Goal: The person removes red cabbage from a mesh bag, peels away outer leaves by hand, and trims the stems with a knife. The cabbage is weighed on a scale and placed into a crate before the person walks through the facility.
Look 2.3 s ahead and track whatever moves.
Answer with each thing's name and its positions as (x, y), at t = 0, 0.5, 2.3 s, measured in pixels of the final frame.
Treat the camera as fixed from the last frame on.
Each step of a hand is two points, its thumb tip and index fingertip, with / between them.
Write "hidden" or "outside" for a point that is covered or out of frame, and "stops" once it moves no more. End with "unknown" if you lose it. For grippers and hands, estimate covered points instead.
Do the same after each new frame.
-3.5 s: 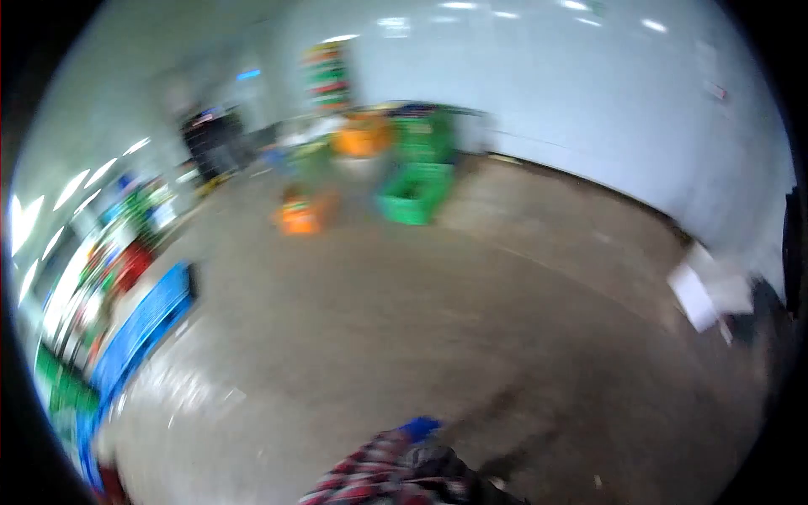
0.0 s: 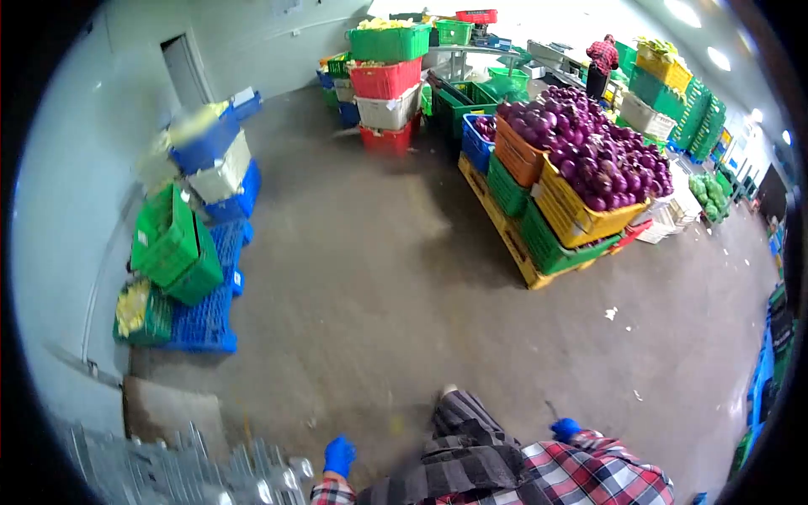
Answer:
small dark knife: (553, 412) (371, 173) (256, 85)
left hand: (343, 436)/(347, 438) (291, 321)/(296, 325) (235, 124)/(236, 125)
right hand: (547, 436)/(550, 432) (373, 179)/(377, 184) (257, 86)/(258, 87)

